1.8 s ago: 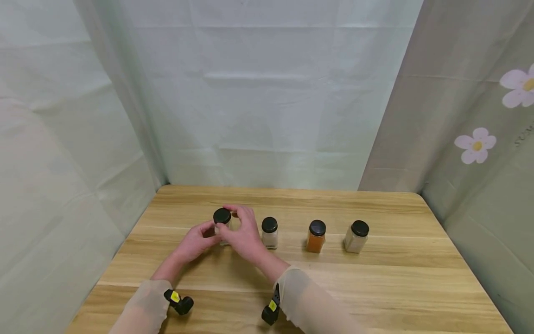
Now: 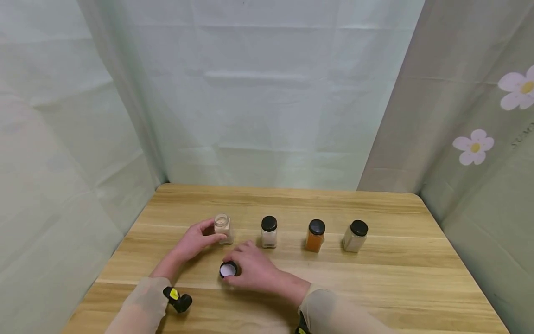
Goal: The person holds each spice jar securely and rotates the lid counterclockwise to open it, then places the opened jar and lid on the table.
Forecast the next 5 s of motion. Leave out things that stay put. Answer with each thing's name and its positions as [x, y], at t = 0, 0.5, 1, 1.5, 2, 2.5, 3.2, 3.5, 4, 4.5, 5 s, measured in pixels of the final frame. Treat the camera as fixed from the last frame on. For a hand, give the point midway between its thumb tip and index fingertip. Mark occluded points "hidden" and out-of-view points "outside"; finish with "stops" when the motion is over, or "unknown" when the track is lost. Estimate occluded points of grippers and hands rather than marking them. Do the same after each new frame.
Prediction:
left hand: [215, 229] [215, 229] [216, 229] [215, 229] [215, 230] [215, 226] [199, 208] [218, 216] [250, 228] [257, 228] [260, 230]
right hand: [214, 272] [207, 277] [204, 275] [205, 271] [232, 257] [266, 248] [278, 239] [276, 235] [271, 224] [262, 220] [259, 221]

